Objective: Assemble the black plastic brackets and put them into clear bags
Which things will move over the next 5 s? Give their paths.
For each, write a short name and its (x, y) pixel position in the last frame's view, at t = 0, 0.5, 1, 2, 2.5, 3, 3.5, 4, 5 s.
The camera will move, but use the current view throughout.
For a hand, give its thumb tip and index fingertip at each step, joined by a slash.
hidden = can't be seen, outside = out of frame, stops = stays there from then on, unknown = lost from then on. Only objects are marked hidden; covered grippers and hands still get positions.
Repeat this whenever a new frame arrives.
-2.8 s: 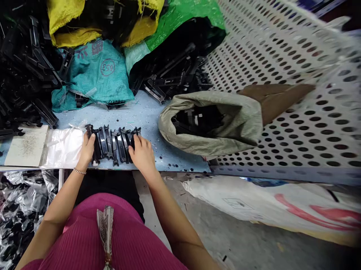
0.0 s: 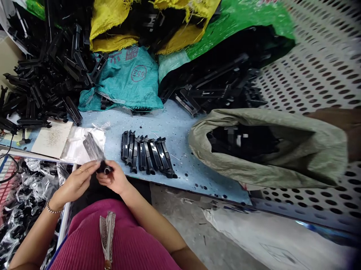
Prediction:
black plastic bracket pair: (97, 154) (18, 215) hidden hidden hidden hidden hidden hidden hidden
black plastic bracket pair: (129, 148) (125, 152) (117, 134) (100, 153) (98, 156) (30, 216) hidden hidden hidden
black plastic bracket pair: (139, 154) (139, 154) (139, 154) (139, 154) (139, 154) (137, 152) (130, 151) (118, 140) (102, 132)
small clear plastic bag: (94, 149) (14, 212) hidden hidden hidden hidden hidden hidden hidden
left hand: (89, 176)/(101, 163) (46, 209)/(47, 205) unknown
right hand: (99, 163)/(99, 172) (120, 143)/(118, 139) (125, 138)/(122, 132) (105, 161)/(100, 165) (100, 164)/(97, 170) (130, 156)/(130, 155) (134, 158)/(135, 151) (117, 149)/(116, 146) (102, 140)/(101, 140)

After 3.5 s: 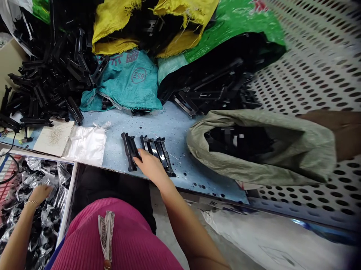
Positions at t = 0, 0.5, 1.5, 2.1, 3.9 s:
black plastic bracket pair: (131, 151) (120, 138) (104, 130) (101, 151) hidden
black plastic bracket pair: (149, 149) (149, 149) (149, 149) (149, 149) (143, 153)
right hand: (135, 158)/(136, 151) (119, 148)/(117, 146) (103, 139)/(102, 139) (107, 158)/(99, 157) (151, 162)/(150, 152)

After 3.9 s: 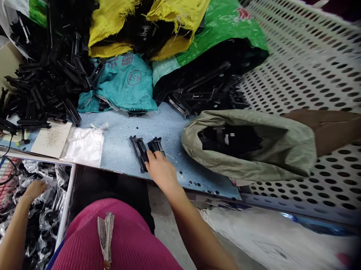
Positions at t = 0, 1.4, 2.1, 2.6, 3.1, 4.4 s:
black plastic bracket pair: (139, 153) (104, 154) (96, 154) (42, 196) hidden hidden
black plastic bracket pair: (156, 147) (156, 147) (156, 147) (156, 147) (139, 151) (99, 147)
small clear plastic bag: (85, 146) (86, 145) (87, 146) (44, 190) hidden hidden
left hand: (61, 174)/(58, 180) (75, 149)/(82, 146) (83, 158)/(86, 143) (45, 200)/(47, 197) (67, 170)/(66, 176) (82, 147)/(86, 134)
right hand: (147, 162)/(147, 152) (107, 164)/(99, 165) (97, 159)/(94, 160) (138, 156)/(135, 150) (144, 158)/(142, 156) (105, 156)/(97, 163)

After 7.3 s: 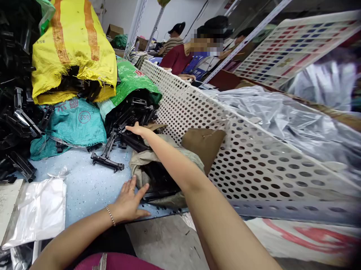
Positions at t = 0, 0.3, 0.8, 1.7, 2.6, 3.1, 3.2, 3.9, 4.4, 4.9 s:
grey-green woven sack: (162, 178) (168, 172) (178, 153) (183, 145) (180, 155) stops
black plastic bracket pair: hidden hidden hidden (99, 166) (80, 173) (72, 179) stops
black plastic bracket pair: hidden hidden hidden (113, 162) (109, 165) (98, 183) (93, 190) (90, 199) (102, 205) (101, 199)
black plastic bracket pair: hidden hidden hidden hidden (120, 164) (120, 164) (120, 164) (120, 164) (120, 177) (90, 191)
left hand: (149, 218)/(147, 184) (149, 201)/(149, 179) (176, 153)/(179, 139) (178, 134)/(179, 140) (89, 189)/(93, 179) (95, 193)/(92, 181) (93, 191)/(93, 183) (95, 186)/(93, 183) (106, 184)/(103, 172) (93, 182)/(93, 175)
right hand: (124, 126)/(135, 122) (106, 142)/(107, 131) (173, 131)/(170, 130) (193, 127)/(185, 126) (104, 179)/(106, 167) (100, 192)/(100, 183) (101, 196)/(98, 191) (96, 214)/(98, 215) (121, 179)/(122, 167) (100, 185)/(99, 195)

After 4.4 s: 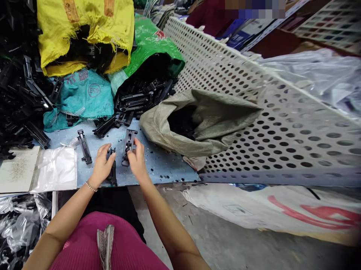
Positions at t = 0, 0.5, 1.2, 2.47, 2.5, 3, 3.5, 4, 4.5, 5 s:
black plastic bracket pair: (85, 146) (85, 146) (85, 146) (85, 146) (85, 146) (85, 146) (85, 146) (89, 128) (87, 160) (76, 156)
black plastic bracket pair: (112, 167) (111, 157) stops
black plastic bracket pair: (129, 147) (100, 156) (102, 166) hidden hidden (106, 167) stops
black plastic bracket pair: (105, 127) (105, 127) (101, 131) (95, 162) (94, 162) (84, 160) (65, 157) (99, 165) stops
left hand: (115, 153)/(112, 143) (104, 148)/(103, 145) (102, 159)/(99, 149) (93, 153)/(100, 160) (93, 153)/(99, 161) (83, 150)/(90, 154) (78, 166)/(67, 157) (90, 163)/(86, 155) (89, 157)/(87, 144) (76, 148)/(77, 146)
right hand: (130, 149)/(132, 139) (110, 152)/(108, 161) (103, 128)/(97, 127) (91, 183)/(98, 174) (91, 183)/(97, 174) (90, 180)/(92, 172) (85, 159)/(87, 169) (94, 136)/(94, 132) (89, 148)/(96, 149) (93, 159)/(96, 161)

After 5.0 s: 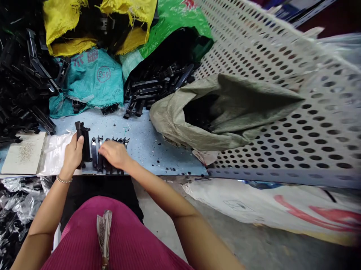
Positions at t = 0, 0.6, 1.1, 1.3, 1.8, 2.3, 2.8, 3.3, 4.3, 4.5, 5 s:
black plastic bracket pair: (82, 143) (101, 153) (99, 154) (99, 155) stops
black plastic bracket pair: (122, 150) (122, 150) (122, 150) (122, 150) (123, 149) (136, 145) stops
black plastic bracket pair: (135, 107) (142, 112) (101, 150) (98, 148) (83, 149) (105, 172) (103, 141) (80, 132) (78, 162) stops
small clear plastic bag: hidden hidden (61, 153) (61, 153) (61, 153) (61, 153) (61, 153) (60, 156) (51, 159) (55, 157) (59, 163)
left hand: (83, 136)/(83, 133) (100, 145)/(100, 138) (99, 138)/(109, 143) (99, 139)/(103, 142) (88, 142)/(86, 137) (104, 181)/(104, 162) (76, 154)/(76, 153) (69, 153)/(69, 152) (64, 174)/(72, 165) (57, 171)/(60, 154) (76, 179)/(78, 164)
right hand: (99, 147)/(102, 149) (147, 114)/(144, 113) (114, 135)/(115, 134) (107, 125)/(106, 135) (111, 155)/(112, 148) (114, 180)/(103, 156) (109, 156)/(108, 150) (83, 139)/(78, 143) (85, 173)/(85, 165) (86, 175)/(87, 168) (88, 167)/(83, 175)

